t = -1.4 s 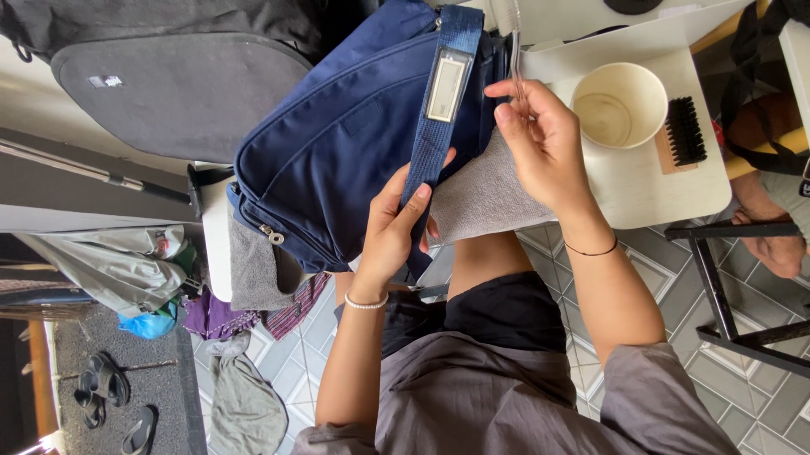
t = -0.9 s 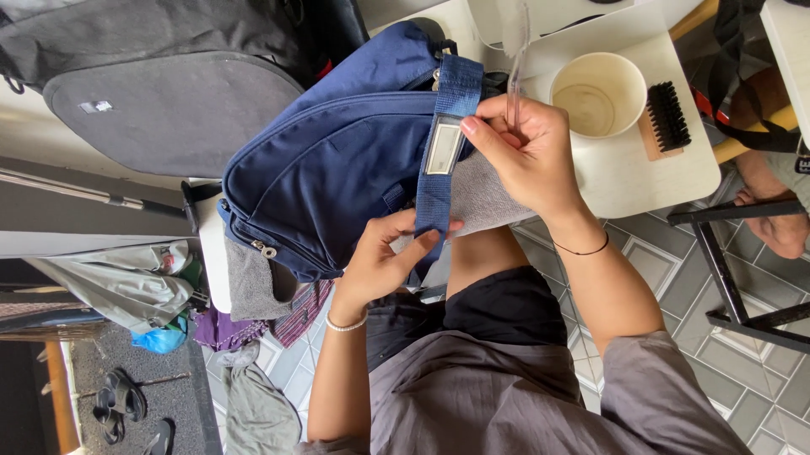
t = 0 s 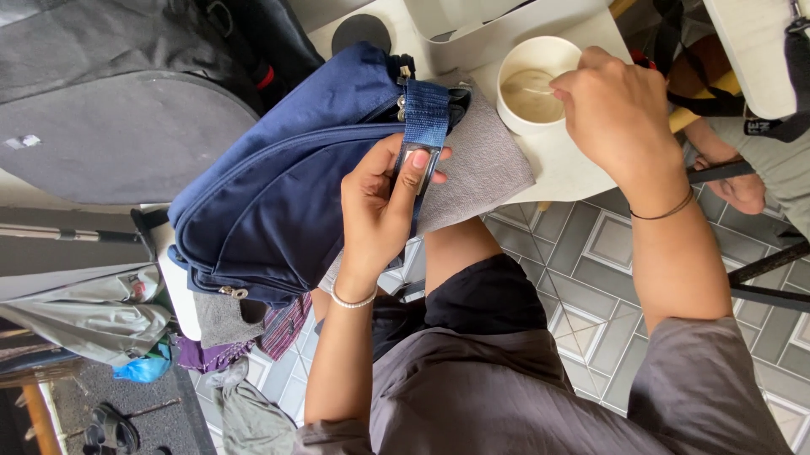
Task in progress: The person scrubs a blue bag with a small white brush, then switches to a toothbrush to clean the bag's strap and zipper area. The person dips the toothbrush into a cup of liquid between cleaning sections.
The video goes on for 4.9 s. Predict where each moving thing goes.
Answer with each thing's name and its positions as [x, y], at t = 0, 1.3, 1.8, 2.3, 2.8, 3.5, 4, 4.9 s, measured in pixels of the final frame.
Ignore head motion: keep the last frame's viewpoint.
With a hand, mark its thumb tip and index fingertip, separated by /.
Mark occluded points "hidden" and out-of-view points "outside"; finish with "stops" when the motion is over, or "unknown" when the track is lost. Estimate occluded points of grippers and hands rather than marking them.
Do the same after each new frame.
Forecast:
clear-handled toothbrush: [564, 92] [498, 121] [496, 102] [491, 133] [490, 119] [487, 113] [490, 97] [477, 118]
left hand: [422, 155]/[435, 150] [429, 173]/[443, 145] [428, 172]/[441, 145] [422, 167]/[436, 140] [421, 166]/[429, 139] [415, 160]/[423, 132] [415, 164]/[425, 137] [418, 162]/[428, 138]
right hand: [567, 89]/[558, 96] [534, 126]/[501, 124] [534, 115]/[500, 107] [522, 134]/[491, 125] [515, 125]/[491, 109] [510, 130]/[483, 116] [512, 112]/[483, 98] [503, 123]/[477, 112]

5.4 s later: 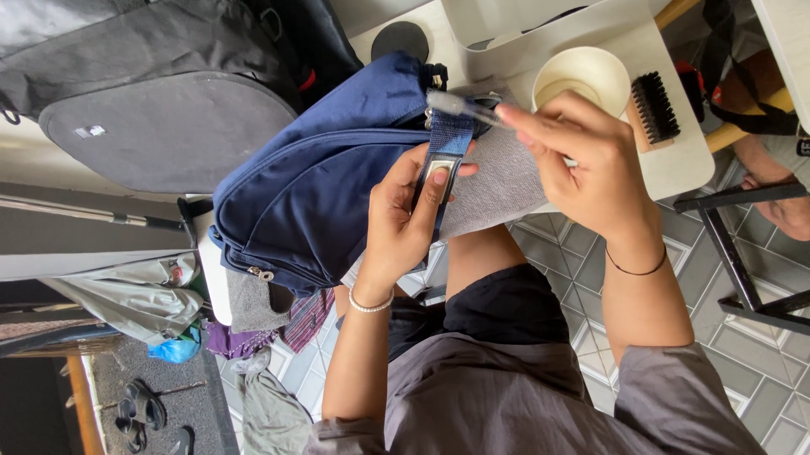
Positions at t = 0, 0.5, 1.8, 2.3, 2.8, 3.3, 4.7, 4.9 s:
clear-handled toothbrush: [499, 120] [503, 136] [507, 120] [511, 136] [504, 132] [493, 159] [564, 110] [538, 135]
left hand: [445, 169]/[456, 145] [440, 170]/[457, 148] [438, 169]/[451, 146] [438, 169]/[451, 147] [438, 170]/[451, 148] [434, 168]/[446, 144] [427, 176]/[433, 143] [433, 175]/[423, 134]
right hand: [535, 125]/[503, 115] [544, 129]/[511, 117] [546, 124]/[509, 108] [542, 139]/[518, 123] [547, 132]/[513, 117] [538, 149]/[504, 141] [585, 119]/[569, 97] [561, 141]/[538, 121]

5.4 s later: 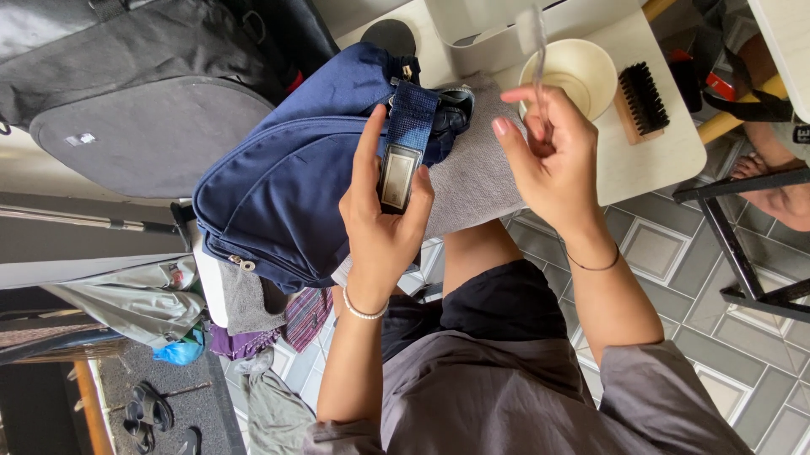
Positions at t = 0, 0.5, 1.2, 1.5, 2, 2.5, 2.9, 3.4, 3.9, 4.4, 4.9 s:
navy blue sling bag: [324, 169] [327, 179] [341, 187] [350, 192] [345, 186] [338, 179] [338, 183] [339, 179] [337, 182] stops
clear-handled toothbrush: [539, 78] [511, 62] [525, 104] [508, 140] [511, 144] [503, 151] [488, 157] [517, 158] [511, 213] [491, 214] [555, 190]
left hand: [415, 170]/[377, 116] [426, 202]/[401, 161] [432, 237]/[414, 209] [480, 227]/[442, 214] [437, 215]/[451, 190] [419, 216]/[433, 192] [418, 220]/[431, 198] [413, 213]/[431, 183] [415, 210]/[427, 183] [407, 204]/[420, 177] [401, 207]/[398, 188]
right hand: [501, 121]/[506, 96] [477, 79]/[470, 80] [493, 120]/[483, 117] [473, 145]/[474, 129] [484, 123]/[498, 135] [474, 135]/[495, 139] [474, 127]/[497, 136] [520, 162]/[507, 153] [520, 212]/[508, 200] [507, 211]/[491, 199] [554, 194]/[550, 175]

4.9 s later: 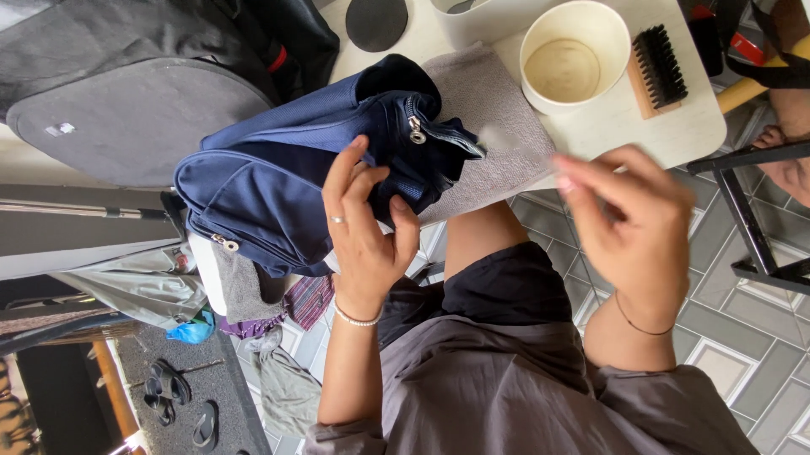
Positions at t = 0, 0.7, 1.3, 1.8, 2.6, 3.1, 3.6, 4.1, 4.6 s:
navy blue sling bag: [314, 169] [308, 175] [308, 174] [310, 179] [308, 183] [304, 182] [302, 181] [310, 181] [312, 168]
clear-handled toothbrush: [557, 174] [598, 60] [432, 166] [460, 185] [423, 119] [483, 40] [436, 171] [446, 181] [451, 172]
left hand: [390, 198]/[385, 178] [384, 193]/[349, 147] [384, 194]/[351, 148] [376, 193]/[351, 171] [394, 198]/[373, 171] [392, 199]/[377, 162] [391, 193]/[354, 160] [421, 186]/[366, 154] [393, 178]/[347, 152]
right hand: [556, 179]/[552, 158] [605, 62]/[608, 62] [462, 192]/[439, 162] [482, 199]/[457, 174] [426, 140]/[417, 107] [434, 95]/[459, 41] [465, 201]/[440, 162] [476, 210]/[442, 177] [478, 202]/[446, 173]

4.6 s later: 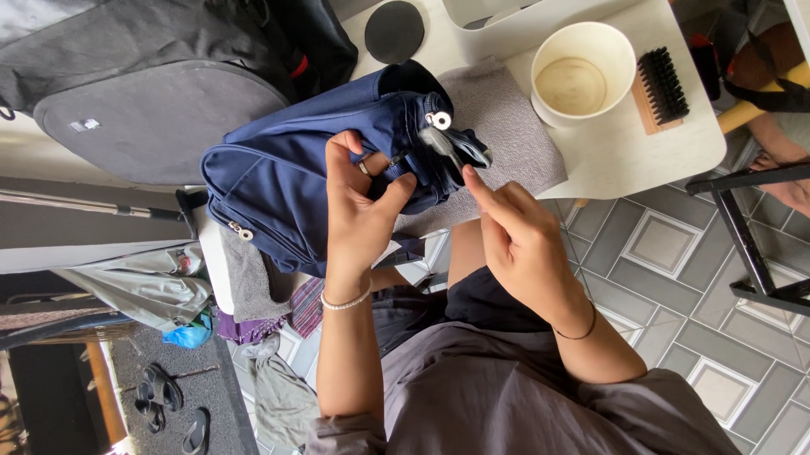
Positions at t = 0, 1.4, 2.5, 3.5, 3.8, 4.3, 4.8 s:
clear-handled toothbrush: [466, 174] [453, 191] [451, 223] [509, 202] [494, 210] [454, 161] [444, 165]
left hand: [408, 180]/[366, 153] [398, 180]/[360, 160] [401, 156]/[370, 153] [398, 162]/[371, 158] [398, 170]/[368, 146] [408, 177]/[389, 159] [363, 147]/[383, 136]
right hand: [490, 205]/[462, 175] [480, 224]/[453, 192] [485, 238]/[447, 229] [530, 223]/[494, 205] [509, 232]/[477, 209] [480, 190]/[449, 163] [475, 182]/[443, 161]

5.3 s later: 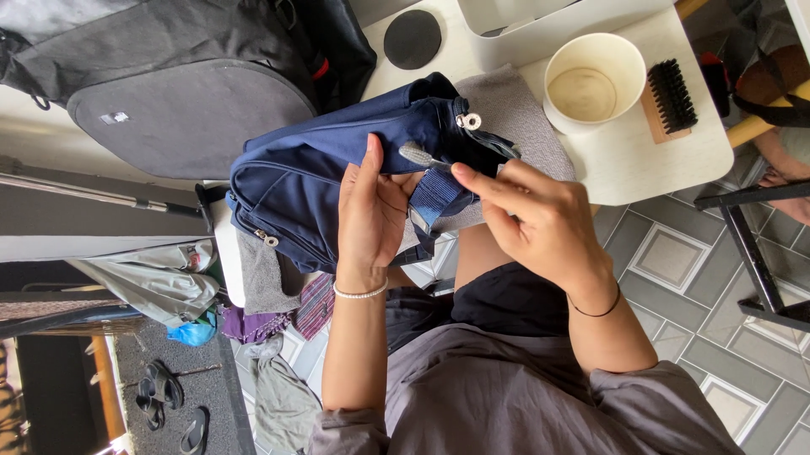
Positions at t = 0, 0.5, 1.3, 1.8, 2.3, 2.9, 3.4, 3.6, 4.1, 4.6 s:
clear-handled toothbrush: [461, 172] [480, 150] [481, 143] [481, 121] [472, 133] [444, 150] [474, 147] [507, 117] [479, 125] [460, 137]
left hand: [370, 141]/[400, 134] [364, 140]/[400, 145] [360, 141]/[419, 132] [374, 152]/[395, 160] [375, 158]/[377, 182] [381, 156]/[392, 167] [381, 157]/[390, 173] [383, 157]/[376, 190] [381, 153]/[403, 161] [382, 155]/[400, 166]
right hand: [495, 184]/[458, 166] [508, 170]/[466, 156] [512, 129]/[470, 138] [505, 108]/[468, 118] [513, 112]/[468, 122] [487, 125]/[449, 132] [514, 126]/[473, 137] [537, 105]/[493, 113] [502, 115]/[464, 123] [496, 119]/[456, 122]

